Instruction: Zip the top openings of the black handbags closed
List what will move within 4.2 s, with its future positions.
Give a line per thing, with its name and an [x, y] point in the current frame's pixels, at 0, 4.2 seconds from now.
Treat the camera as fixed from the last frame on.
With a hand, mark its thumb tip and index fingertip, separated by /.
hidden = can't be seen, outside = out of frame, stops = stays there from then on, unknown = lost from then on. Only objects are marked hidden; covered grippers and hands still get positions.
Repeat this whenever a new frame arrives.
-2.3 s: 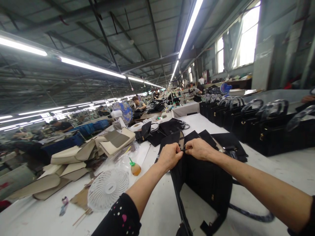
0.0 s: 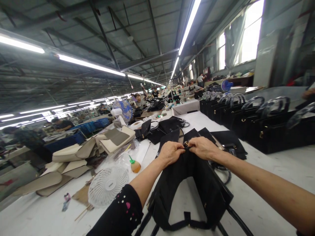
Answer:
black handbag with black lining: [190, 187] [201, 195]
left hand: [184, 151]/[185, 151] [173, 201]/[172, 196]
right hand: [191, 149]/[190, 151] outside/[219, 233]

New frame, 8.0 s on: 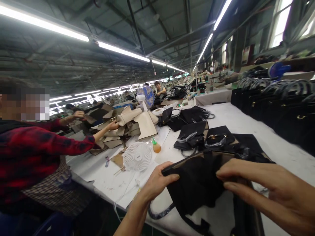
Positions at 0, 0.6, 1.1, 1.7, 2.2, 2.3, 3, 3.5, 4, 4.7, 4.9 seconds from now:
black handbag with black lining: [212, 190] [208, 197] [208, 196] [208, 192] [212, 190] [211, 191] [205, 186] [206, 186] [207, 183] [208, 183] [210, 184]
left hand: [179, 178]/[179, 172] [177, 172]/[177, 169] [179, 171]/[179, 170] [175, 166]/[176, 168] [177, 168]/[177, 170] [177, 168]/[178, 171] [191, 159]/[188, 160] [192, 160]/[199, 158] [210, 154]/[208, 153] [207, 153]/[204, 157] [201, 154]/[197, 158]
right hand: [222, 183]/[213, 177] [183, 168]/[184, 168] [183, 162]/[188, 168] [201, 156]/[207, 161] [202, 154]/[207, 158] [202, 153]/[207, 157] [211, 153]/[216, 158] [215, 148]/[219, 153] [216, 148]/[218, 154] [220, 152]/[219, 155] [220, 156]/[219, 157]

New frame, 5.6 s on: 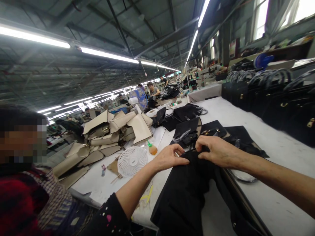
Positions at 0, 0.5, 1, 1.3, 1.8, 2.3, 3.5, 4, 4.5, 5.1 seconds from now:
black handbag with black lining: [197, 195] [189, 186] [197, 182] [208, 176] [200, 176] [192, 175] [191, 172] [191, 173] [189, 175] [184, 175]
left hand: [190, 162]/[186, 155] [186, 155]/[188, 154] [178, 153]/[180, 140] [196, 159]/[208, 148] [202, 162]/[205, 152] [189, 162]/[192, 151] [186, 145]/[185, 147] [186, 145]/[184, 146] [184, 144]/[182, 146] [175, 144]/[174, 146]

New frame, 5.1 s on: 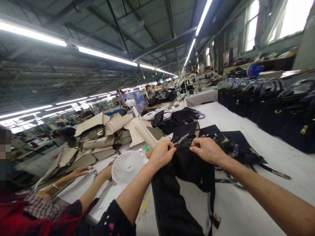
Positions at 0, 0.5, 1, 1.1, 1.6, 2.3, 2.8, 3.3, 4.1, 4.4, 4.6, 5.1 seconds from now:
black handbag with black lining: [185, 182] [187, 182] [186, 178] [186, 177] [187, 170] [205, 187] [207, 187] [206, 188] [206, 184] [205, 185] [206, 186] [207, 189]
left hand: [175, 149]/[174, 151] [177, 148]/[175, 151] [172, 151]/[173, 152] [172, 150]/[173, 152] [170, 151]/[171, 153] [174, 165]/[178, 154] [184, 157]/[185, 150] [185, 155]/[183, 156] [182, 154]/[182, 156] [182, 154]/[181, 156] [182, 156]/[178, 154] [182, 160]/[180, 156]
right hand: [192, 148]/[194, 150] [186, 150]/[189, 150] [184, 148]/[188, 151] [184, 148]/[187, 151] [182, 149]/[187, 155] [195, 154]/[200, 157] [195, 150]/[201, 155] [194, 152]/[201, 157] [188, 152]/[185, 152] [187, 151]/[186, 153] [186, 152]/[186, 154] [187, 154]/[189, 157]

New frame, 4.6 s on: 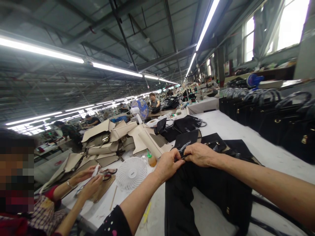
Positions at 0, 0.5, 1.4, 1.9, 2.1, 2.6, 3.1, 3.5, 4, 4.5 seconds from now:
black handbag with black lining: [207, 193] [208, 196] [225, 202] [245, 186] [252, 180] [200, 196] [191, 199] [193, 206] [194, 209] [194, 209]
left hand: [184, 163]/[180, 160] [183, 166]/[182, 163] [194, 160]/[190, 165] [182, 164]/[179, 154] [201, 182]/[198, 170] [170, 176]/[173, 172] [173, 176]/[173, 171] [176, 177]/[175, 170] [178, 180]/[179, 174] [179, 180]/[182, 178]
right hand: [187, 159]/[188, 161] [188, 161]/[191, 163] [196, 157]/[197, 160] unknown

